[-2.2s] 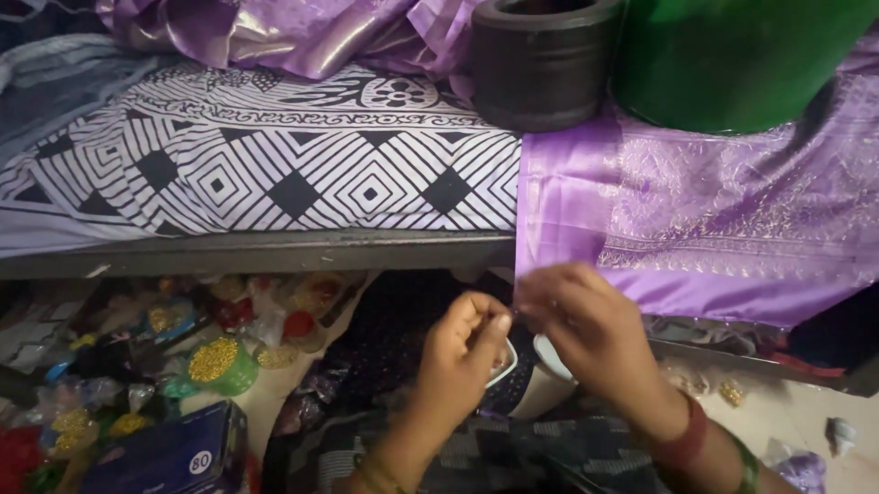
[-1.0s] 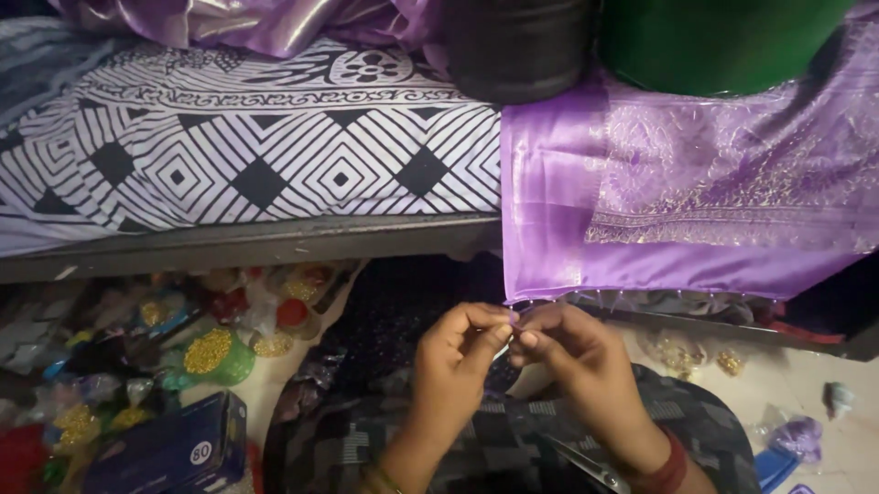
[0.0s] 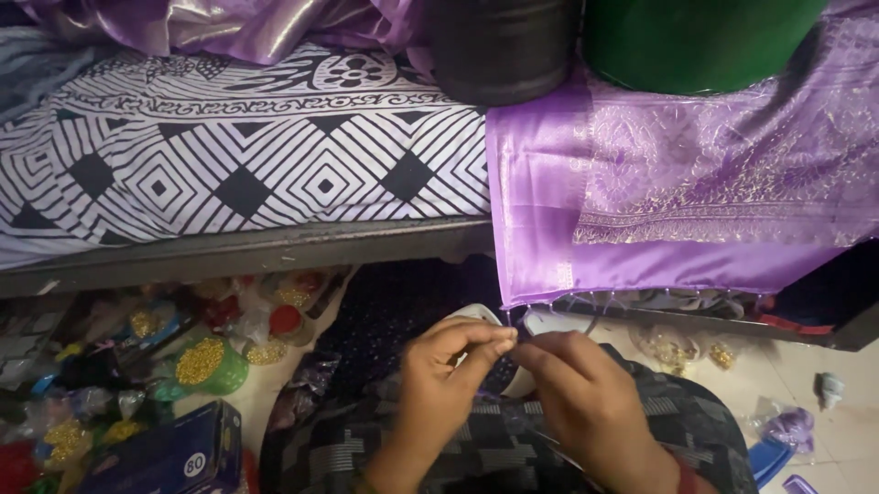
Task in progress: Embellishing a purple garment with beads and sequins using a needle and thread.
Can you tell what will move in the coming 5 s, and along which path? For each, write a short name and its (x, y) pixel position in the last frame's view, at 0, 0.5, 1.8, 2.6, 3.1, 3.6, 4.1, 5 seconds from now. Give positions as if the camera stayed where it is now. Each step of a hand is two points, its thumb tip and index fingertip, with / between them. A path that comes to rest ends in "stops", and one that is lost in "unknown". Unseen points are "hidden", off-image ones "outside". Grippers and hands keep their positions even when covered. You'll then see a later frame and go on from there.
metal scissors with black handles: (602, 474) (602, 474) (602, 474) (602, 474) (602, 474) (602, 474) (629, 438) (596, 483)
sewing needle with thread: (514, 338) (494, 315) (518, 341) (523, 320) hidden hidden hidden hidden
left hand: (504, 342)/(509, 332) (482, 340)/(487, 316) (507, 343)/(502, 339) (485, 324)/(485, 325) (474, 316)/(474, 295) (478, 310)/(477, 309) (481, 315)/(475, 317) (479, 345)/(479, 344)
right hand: (536, 368)/(518, 347) (512, 315)/(502, 298) (539, 349)/(538, 326) (551, 322)/(541, 324) (582, 395)/(577, 357) unknown

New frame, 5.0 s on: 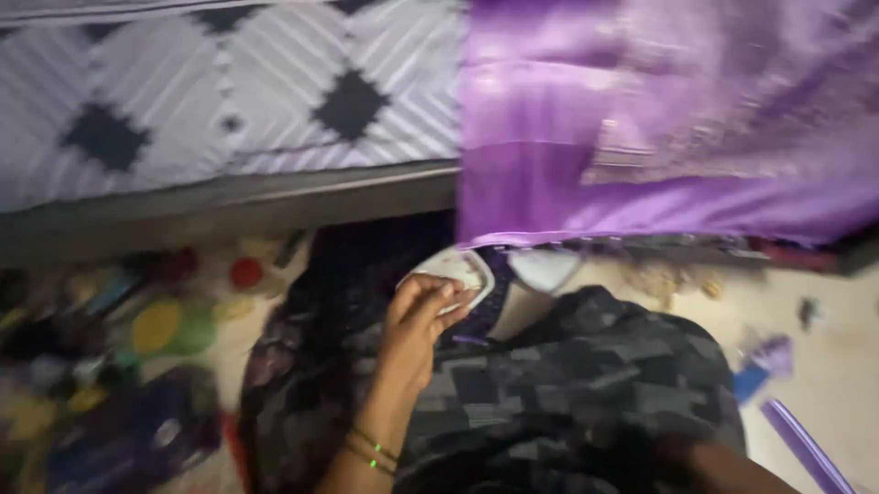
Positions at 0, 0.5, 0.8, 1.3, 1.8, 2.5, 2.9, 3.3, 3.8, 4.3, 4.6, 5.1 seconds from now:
metal scissors with black handles: (573, 421) (561, 436) stops
small white plastic tub: (450, 280) (450, 280) (450, 280) (450, 280) (418, 288) (437, 307) (450, 310) (453, 297) (408, 287) (297, 316) hidden hidden
tub lid with black and white label: (544, 268) (544, 268) (544, 268) (520, 284) (497, 300) (443, 300) (454, 303) (457, 289) (409, 278) hidden hidden hidden
left hand: (445, 290)/(444, 289) (538, 371)/(539, 363) (499, 342)/(502, 332) (501, 309)/(502, 295) (458, 317)/(442, 297) (414, 304)/(408, 300) (430, 304)/(419, 307) (459, 302)/(434, 266) (386, 283)/(385, 298) (278, 314)/(257, 319) (253, 365)/(223, 374) (304, 346)/(257, 349)
right hand: (654, 480)/(623, 447) (552, 386)/(540, 382) (626, 271)/(623, 264) (599, 319)/(601, 304) (629, 291)/(637, 289) (492, 278)/(497, 273) (501, 277)/(502, 278) (498, 308)/(495, 290) (474, 284)/(466, 276) (493, 316)/(489, 310) (506, 341)/(502, 340) (508, 336)/(510, 337)

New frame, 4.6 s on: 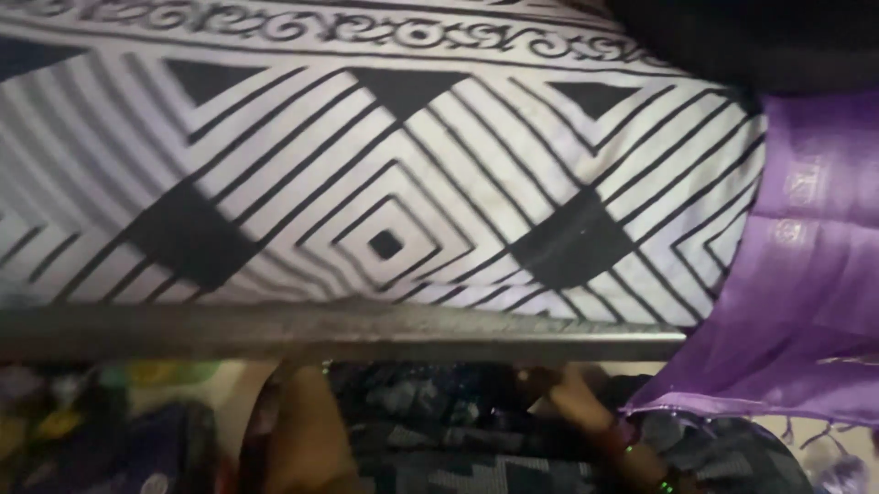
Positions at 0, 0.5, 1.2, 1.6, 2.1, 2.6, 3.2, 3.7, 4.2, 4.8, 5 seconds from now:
metal scissors with black handles: outside outside outside outside hidden hidden outside outside outside outside (660, 489)
lilac silk thread bundle: (872, 464) (872, 464) (747, 344) (716, 389) (649, 486) outside (609, 420) (590, 439) (609, 439) (619, 480) (608, 448)
small clear plastic wrapper: (871, 460) (871, 460) (742, 344) (824, 441) (661, 471) outside (612, 414) (602, 437) (617, 436) (623, 481) (613, 455)
left hand: (260, 367)/(226, 371) (312, 349)/(263, 346) (488, 357)/(470, 335) (590, 408)/(589, 394) (623, 429)/(618, 428) (654, 481)/(651, 440) (568, 389)/(555, 368) (581, 373)/(585, 351) (582, 406)/(551, 328) (595, 456)/(605, 352) (586, 439)/(570, 334)
right hand: (527, 378)/(522, 375) (531, 373)/(531, 374) (695, 368)/(708, 338) (839, 447)/(834, 443) (691, 445)/(692, 427) (699, 460)/(695, 445) outside outside outside outside outside

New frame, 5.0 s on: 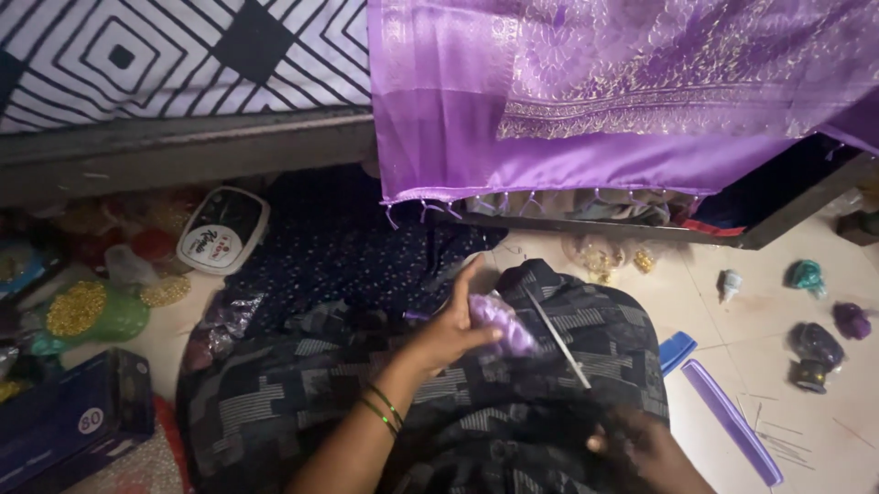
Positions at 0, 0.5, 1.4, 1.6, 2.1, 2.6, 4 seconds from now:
lilac silk thread bundle: (501, 325) (525, 331) (574, 304) (554, 304) (547, 308) (535, 328) (543, 334)
small clear plastic wrapper: (503, 327) (521, 340) (166, 233) (226, 130) hidden hidden hidden
left hand: (503, 341)/(484, 260) (515, 343)/(503, 268) (186, 228)/(170, 242) (228, 167)/(216, 142) (194, 118)/(172, 147) (502, 346)/(485, 298) (506, 339)/(501, 340)
right hand: (592, 447)/(599, 426) (576, 354)/(563, 334) (604, 308)/(592, 297) (570, 312)/(567, 293) (564, 321)/(557, 293) (542, 346)/(553, 330) (518, 357)/(533, 352)

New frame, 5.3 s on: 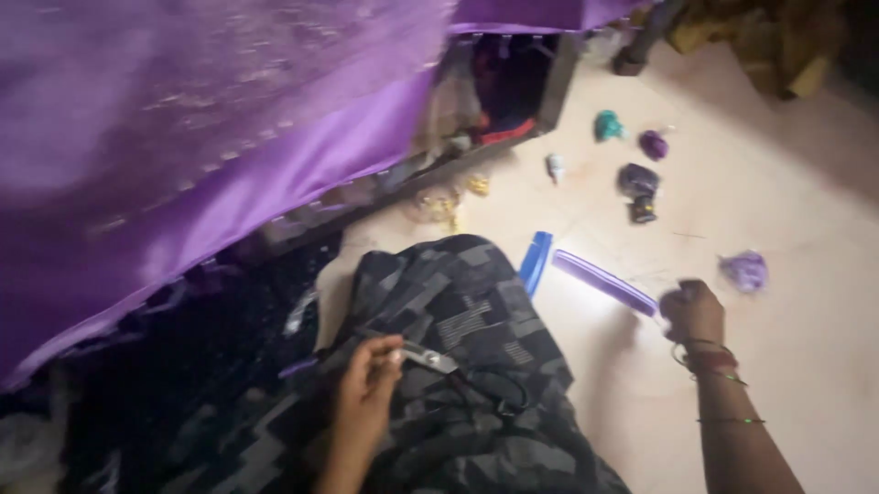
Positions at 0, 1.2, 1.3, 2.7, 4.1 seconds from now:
metal scissors with black handles: (439, 361) (439, 361) (439, 361) (439, 361) (498, 343)
clear packet of lilac thread: (743, 270) (424, 338) (416, 342) (336, 394) (251, 430)
left hand: (398, 358)/(399, 343) (430, 352)/(418, 328) (416, 356)/(405, 333) (361, 388)/(342, 375) (302, 400)/(260, 370)
right hand: (663, 299)/(676, 285) (459, 321)/(456, 288) (463, 309)/(455, 285) (391, 372)/(374, 351) (563, 387)/(542, 351)

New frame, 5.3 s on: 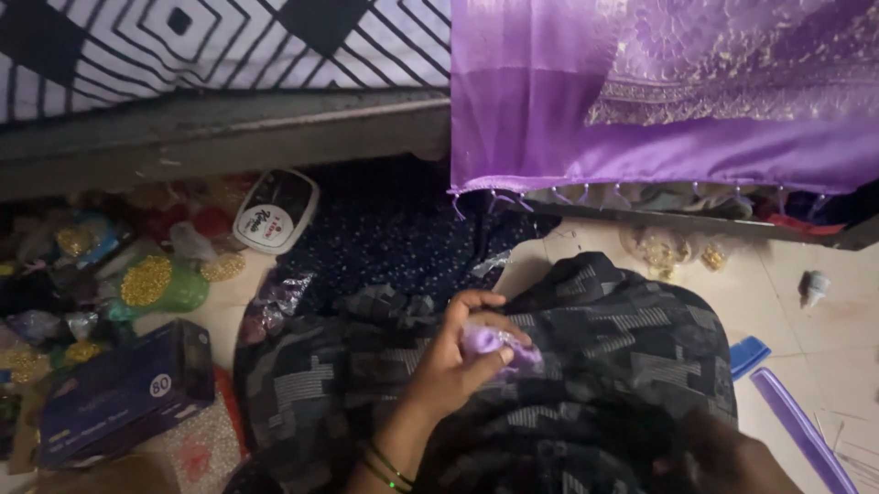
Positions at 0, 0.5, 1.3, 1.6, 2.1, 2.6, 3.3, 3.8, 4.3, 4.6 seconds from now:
clear packet of lilac thread: (497, 349) (520, 384) (527, 473) (570, 430) (547, 351) (550, 352) (519, 335) (523, 337) (632, 347) (566, 375)
left hand: (509, 354)/(499, 301) (537, 381)/(533, 366) outside/(548, 493) (568, 450)/(575, 427) (549, 371)/(537, 323) (525, 359)/(512, 350) (497, 350)/(485, 326) (473, 337)/(473, 327) (407, 304)/(414, 298) (546, 337)/(542, 338)
right hand: (672, 462)/(679, 436) (568, 407)/(559, 365) (602, 485)/(586, 468) (589, 445)/(574, 424) (584, 379)/(585, 354) (617, 352)/(623, 315) (580, 358)/(570, 328) (591, 346)/(580, 320) (699, 344)/(673, 326) (630, 369)/(606, 366)

